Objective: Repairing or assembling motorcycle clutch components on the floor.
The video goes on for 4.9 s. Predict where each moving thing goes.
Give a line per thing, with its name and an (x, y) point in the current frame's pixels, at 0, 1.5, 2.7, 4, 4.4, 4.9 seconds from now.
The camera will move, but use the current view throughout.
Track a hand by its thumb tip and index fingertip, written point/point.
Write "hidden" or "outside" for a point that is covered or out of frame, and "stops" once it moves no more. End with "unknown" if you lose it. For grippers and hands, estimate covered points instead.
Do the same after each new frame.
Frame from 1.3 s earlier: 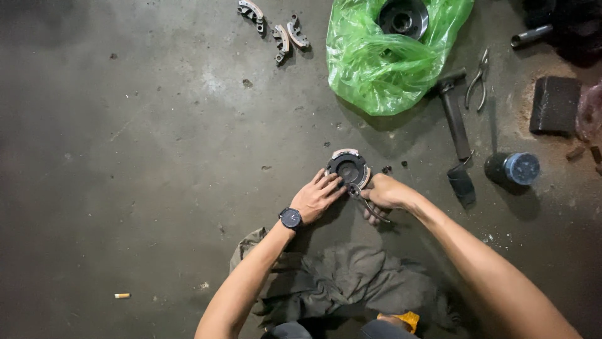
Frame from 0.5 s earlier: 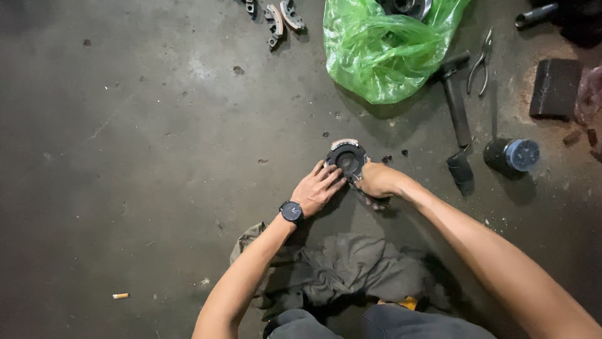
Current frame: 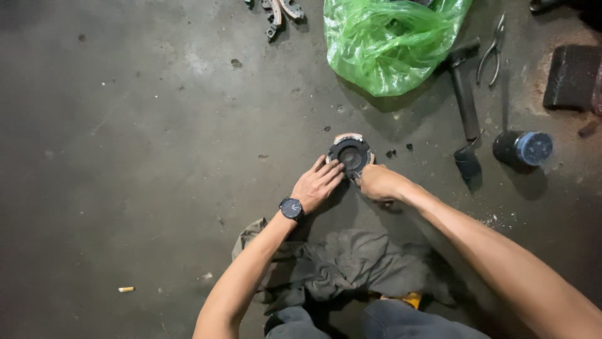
slip-joint pliers: (365, 188) (372, 181) (346, 169) (383, 177) (361, 193) (355, 188)
left hand: (333, 185)/(341, 171) (321, 140)/(317, 132) (332, 157)/(329, 151) (344, 171)/(356, 131) (341, 176)/(356, 125) (343, 186)/(348, 131)
right hand: (363, 187)/(367, 188) (361, 183)/(356, 189) (341, 171)/(347, 180) (380, 181)/(373, 188) (358, 198)/(364, 211) (350, 195)/(358, 200)

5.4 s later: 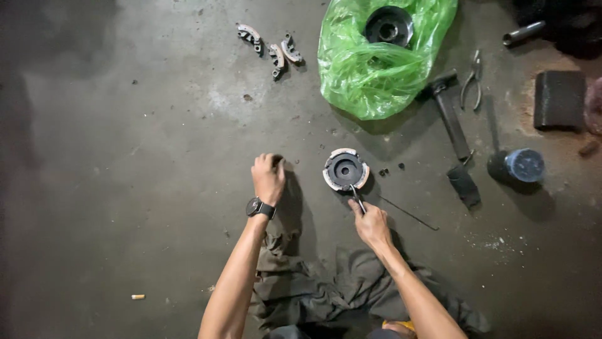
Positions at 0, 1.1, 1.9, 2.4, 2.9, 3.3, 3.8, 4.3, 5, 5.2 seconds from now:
left hand: (287, 162)/(283, 157) (331, 212)/(341, 205) (325, 186)/(333, 183) (337, 200)/(341, 201) (338, 272)/(353, 262) (341, 266)/(354, 253) (346, 184)/(343, 179) (344, 182)/(342, 176) (343, 190)/(347, 178) (345, 191)/(347, 180)

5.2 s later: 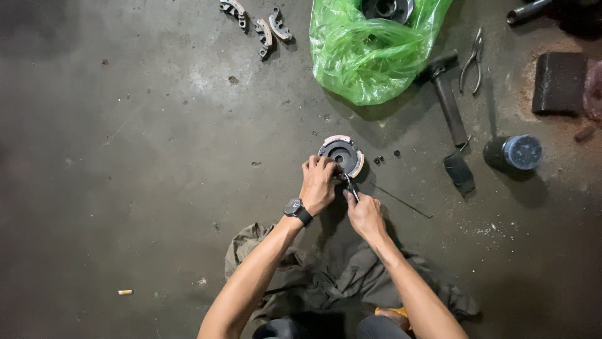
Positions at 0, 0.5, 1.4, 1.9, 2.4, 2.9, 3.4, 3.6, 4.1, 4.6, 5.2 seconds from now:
slip-joint pliers: (352, 189) (367, 201) (362, 188) (361, 188) (365, 192) (360, 188) (353, 177) (351, 173) (383, 164) (339, 162) (338, 164)
left hand: (336, 181)/(339, 170) (333, 185)/(339, 173) (330, 188)/(340, 176) (330, 188)/(340, 175) (331, 190)/(342, 177) (330, 190)/(341, 177) (300, 150)/(300, 138) (304, 135)/(303, 129) (327, 129)/(325, 122) (321, 150)/(321, 146) (326, 158)/(323, 152)
right hand: (347, 191)/(351, 198) (366, 194)/(363, 197) (359, 177)/(365, 191) (360, 178)/(368, 189) (359, 184)/(368, 185) (362, 187)/(369, 184) (358, 182)/(361, 179) (353, 182)/(357, 183) (373, 172)/(368, 174) (339, 162)/(342, 176) (338, 165)/(342, 178)

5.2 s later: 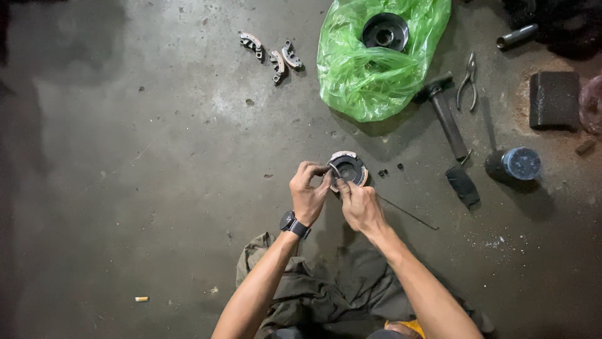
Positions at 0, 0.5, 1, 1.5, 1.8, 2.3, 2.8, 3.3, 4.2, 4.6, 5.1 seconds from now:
slip-joint pliers: (340, 179) (383, 180) (375, 204) (356, 198) (358, 199) (363, 193) stops
left hand: (328, 174)/(325, 168) (297, 182)/(298, 169) (342, 190)/(350, 149) (340, 193)/(351, 143) (343, 195)/(355, 143) (288, 167)/(284, 162) (305, 165)/(298, 159) (326, 168)/(324, 167) (344, 177)/(343, 173) (346, 177)/(345, 173) (347, 179)/(348, 175)
right hand: (340, 180)/(344, 192) (378, 186)/(371, 195) (373, 208)/(370, 213) (356, 206)/(363, 215) (352, 205)/(363, 212) (356, 195)/(363, 207) stops

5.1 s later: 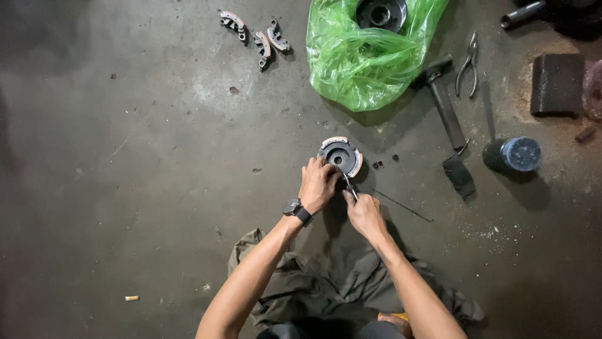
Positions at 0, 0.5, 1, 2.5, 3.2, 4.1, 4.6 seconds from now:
slip-joint pliers: (351, 187) (350, 188) (350, 188) (358, 186) (354, 184) (354, 184) (360, 178)
left hand: (337, 176)/(337, 172) (336, 183)/(333, 170) (336, 182)/(335, 172) (328, 189)/(340, 175) stops
right hand: (346, 191)/(352, 203) (345, 191)/(352, 203) (345, 191)/(352, 203) (356, 179)/(360, 185) (353, 179)/(361, 189) (358, 182)/(370, 186) (359, 190)/(365, 195)

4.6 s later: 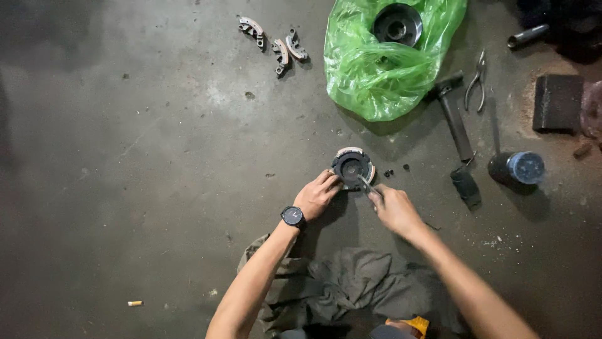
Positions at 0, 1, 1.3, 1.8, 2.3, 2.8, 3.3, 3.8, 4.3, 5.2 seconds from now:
round three-shoe clutch assembly: (353, 169) (355, 169) (365, 177) (403, 41) (385, 68) stops
slip-joint pliers: (371, 189) (455, 192) (455, 192) hidden hidden hidden hidden hidden hidden hidden
left hand: (332, 196)/(340, 184) (323, 185)/(329, 169) (311, 198)/(308, 157) (309, 189)/(311, 154) (311, 193)/(310, 152) (310, 187)/(310, 145) (309, 185)/(308, 142) (306, 95)/(298, 72) outside outside
right hand: (366, 199)/(372, 204) (355, 189)/(380, 153) (349, 202)/(364, 156) (370, 55)/(407, 17) (393, 80)/(425, 54) (418, 171)/(422, 154) (402, 156)/(402, 145) (355, 31)/outside (353, 58)/outside (354, 62)/outside

